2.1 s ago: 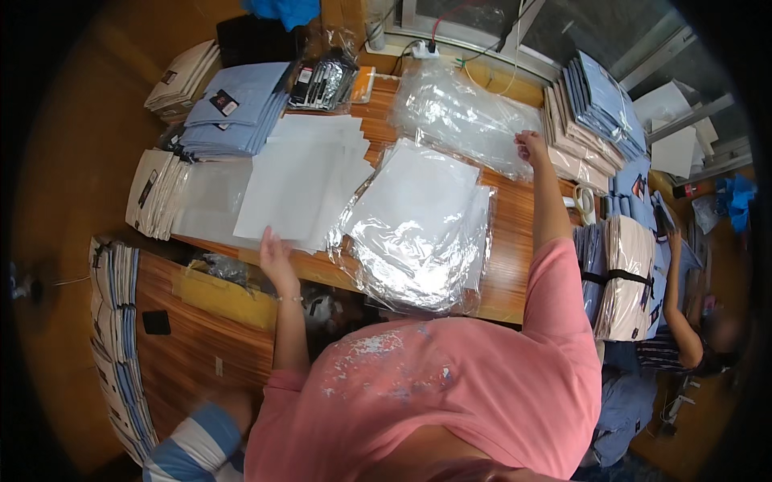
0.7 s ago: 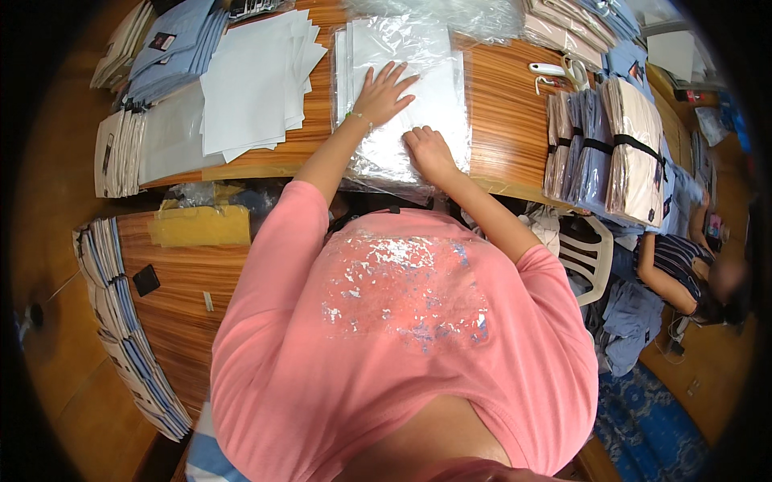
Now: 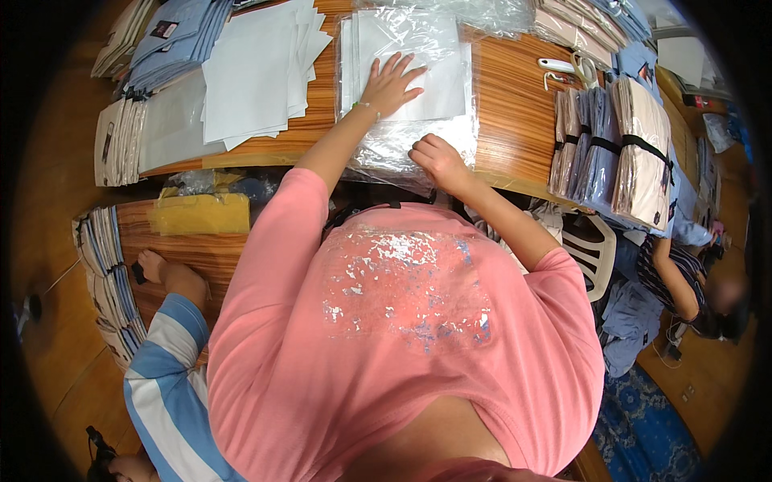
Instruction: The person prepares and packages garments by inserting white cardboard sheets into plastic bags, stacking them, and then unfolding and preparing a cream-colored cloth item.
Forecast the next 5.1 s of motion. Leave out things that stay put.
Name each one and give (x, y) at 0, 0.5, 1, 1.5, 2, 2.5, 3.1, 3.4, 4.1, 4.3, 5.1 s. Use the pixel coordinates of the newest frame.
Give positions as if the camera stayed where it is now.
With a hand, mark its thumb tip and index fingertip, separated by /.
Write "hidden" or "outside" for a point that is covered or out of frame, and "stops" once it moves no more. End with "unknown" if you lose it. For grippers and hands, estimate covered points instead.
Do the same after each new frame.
white cardboard sheet: (408, 64) (410, 64) (411, 65) (411, 69) (409, 69) (409, 69) (409, 69) (409, 69) (398, 71) (417, 97) (435, 113)
clear plastic bag: (407, 92) (408, 92) (408, 92) (409, 93) (405, 95) (401, 95) (402, 97) (403, 93) (393, 91) (405, 107) (418, 107)
left hand: (423, 90)/(425, 69) (422, 90)/(425, 68) (424, 90)/(426, 68) (416, 73)/(420, 66) (446, 112)/(455, 97) (419, 182)/(422, 164) (367, 166)/(353, 157) (360, 167)/(344, 154) (377, 147)/(383, 137) (366, 139)/(354, 132) (379, 117)/(391, 110)
right hand: (421, 163)/(416, 158) (423, 176)/(419, 170) (423, 190)/(420, 186) (469, 159)/(457, 140) (471, 184)/(465, 177) (464, 179)/(464, 174) (454, 164)/(463, 158) (460, 159)/(476, 140) (407, 125)/(405, 123) (374, 154)/(367, 153) (488, 43)/(484, 45)

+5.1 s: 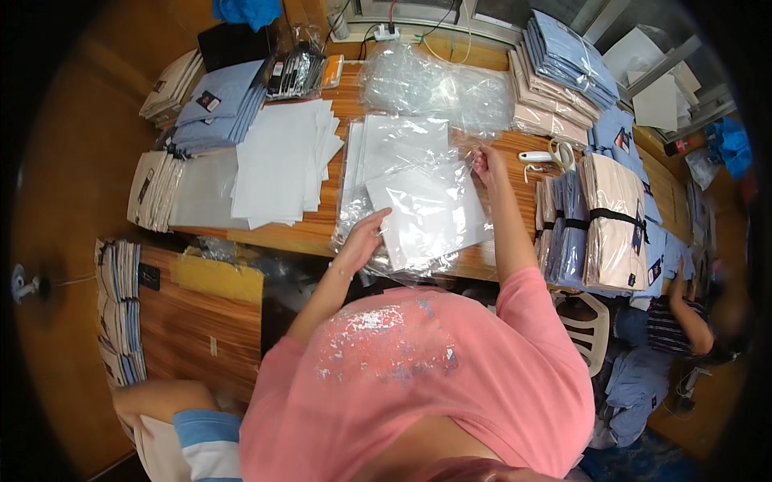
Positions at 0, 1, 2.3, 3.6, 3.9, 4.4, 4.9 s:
white cardboard sheet: (428, 214) (308, 133) (269, 160) stops
clear plastic bag: (420, 207) (438, 98) (439, 91) (466, 124) stops
clear plastic bag: (404, 163) (404, 163) (404, 163) (404, 163) (400, 189) stops
left hand: (380, 217)/(391, 211) (235, 158)/(260, 145) (422, 88)/(417, 78) (416, 183)/(422, 164) (419, 191)/(422, 163) (419, 189)/(421, 161) (413, 181)/(413, 156)
right hand: (480, 144)/(476, 146) (493, 119)/(495, 116) (456, 98)/(467, 85) (417, 217)/(413, 211) (416, 215)/(416, 213) (428, 212)/(425, 209) (432, 257)/(427, 251)

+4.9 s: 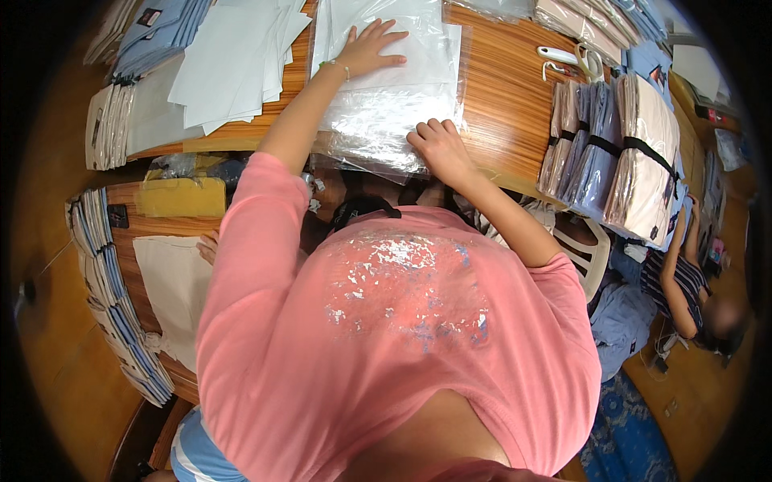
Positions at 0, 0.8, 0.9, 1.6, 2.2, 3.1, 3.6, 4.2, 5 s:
white cardboard sheet: (386, 33) (396, 39) (396, 39) (396, 39) (378, 67) (297, 16) (234, 54) (225, 52) (225, 52)
clear plastic bag: (386, 70) (393, 73) (395, 73) (394, 78) (374, 76) outside outside outside outside
white cardboard sheet: hidden hidden hidden hidden hidden (367, 20) (367, 20) (367, 20) (389, 30)
left hand: (403, 61)/(405, 33) (358, 128)/(354, 125) (359, 129)/(352, 127) (393, 145)/(400, 131) (360, 111)/(358, 96) (243, 50)/(245, 33) (212, 94)/(194, 94) (422, 64)/(429, 40) (421, 61)/(427, 34)
right hand: (422, 149)/(415, 142) (452, 124)/(451, 120) (450, 124)/(453, 119) (420, 99)/(422, 87) (440, 29)/(449, 26) outside (545, 2)/(537, 6) (402, 104)/(395, 89) (414, 116)/(407, 112)

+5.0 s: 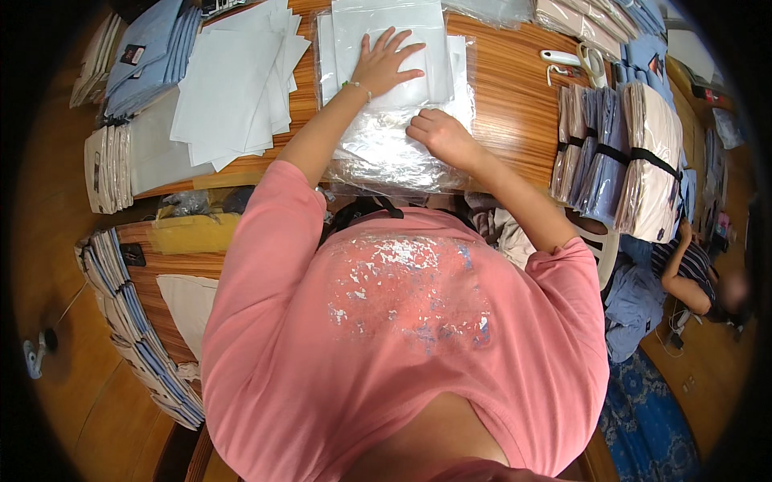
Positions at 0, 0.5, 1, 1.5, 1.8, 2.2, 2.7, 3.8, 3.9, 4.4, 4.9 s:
white cardboard sheet: (390, 53) (387, 51) (388, 57) (388, 57) (388, 57) (388, 57) (374, 86) (275, 53) (251, 66) (214, 92) (214, 92)
clear plastic bag: (391, 87) (389, 94) (394, 99) (396, 98) (393, 98) (392, 103) (375, 115) outside outside outside outside
left hand: (421, 74)/(423, 45) (414, 62)/(410, 35) (373, 156)/(376, 152) (352, 144)/(351, 141) (350, 147)/(335, 135) (333, 143)/(310, 130) (350, 144)/(344, 127) (228, 100)/(235, 101) (213, 117)/(219, 118) (265, 123)/(213, 136) (387, 91)/(398, 69)
right hand: (424, 136)/(417, 133) (424, 170)/(418, 164) (437, 159)/(437, 155) (441, 143)/(445, 135) (440, 143)/(463, 126) (437, 140)/(459, 102) (381, 136)/(380, 133) outside outside outside (405, 131)/(389, 113)

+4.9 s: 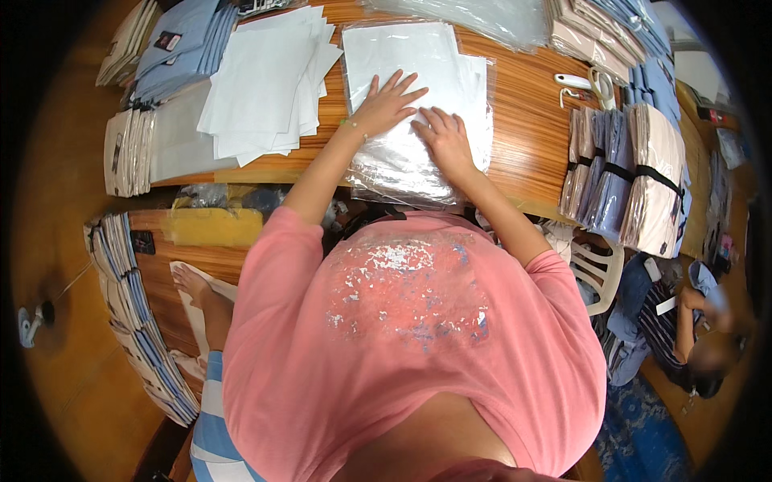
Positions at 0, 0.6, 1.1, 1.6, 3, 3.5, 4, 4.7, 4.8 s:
white cardboard sheet: (402, 80) (412, 73) (414, 68) (413, 78) (413, 78) (429, 101) (427, 106) (255, 87) (260, 86)
clear plastic bag: (403, 106) (412, 104) (424, 106) (421, 115) (422, 120) (427, 129) (422, 121) outside outside
left hand: (413, 105)/(424, 86) (432, 103)/(439, 77) (428, 95)/(432, 69) (400, 173)/(403, 163) (429, 176)/(436, 170) (398, 147)/(397, 130) (385, 145)/(379, 123) (266, 138)/(243, 135) (271, 134)/(242, 139)
right hand: (426, 145)/(412, 126) (429, 145)/(427, 142) (434, 188)/(431, 184) (443, 175)/(438, 167) (441, 138)/(444, 136) (403, 155)/(400, 152) (491, 80)/(493, 79) (537, 18)/(531, 16) (552, 21)/(544, 18)

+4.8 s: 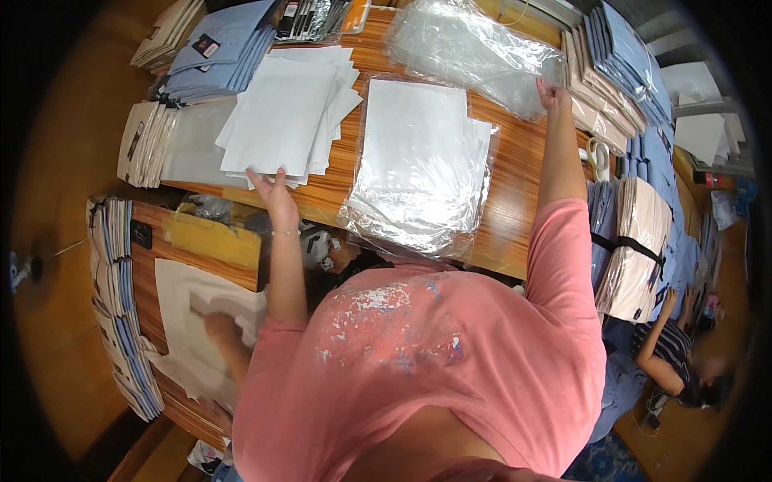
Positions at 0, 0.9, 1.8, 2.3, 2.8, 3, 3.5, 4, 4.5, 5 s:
clear plastic bag: (473, 54) (519, 157) stops
white cardboard sheet: (413, 142) (413, 142) (414, 144) (420, 145) (420, 145) (420, 145) (420, 145) (420, 145) (400, 170) (388, 190)
clear plastic bag: (410, 161) (410, 161) (412, 168) (417, 169) (417, 171) (421, 168) (418, 170) (418, 169) (397, 182) (388, 188)
left hand: (280, 168)/(252, 166) (407, 164)/(407, 142) (431, 162)/(433, 132) (429, 202)/(434, 175) (402, 233)/(410, 226) (388, 233)/(394, 225) (383, 229)/(368, 221) (413, 229)/(421, 231) (368, 217)/(377, 203) (359, 225)/(350, 213)
right hand: (557, 84)/(550, 81) (428, 191)/(423, 176) (424, 240)/(419, 233) (426, 240)/(426, 235) (456, 233)/(450, 226) (461, 226)/(461, 221) (464, 221)/(483, 206) (436, 207)/(437, 198) (393, 211)/(393, 208) (427, 147)/(433, 133)

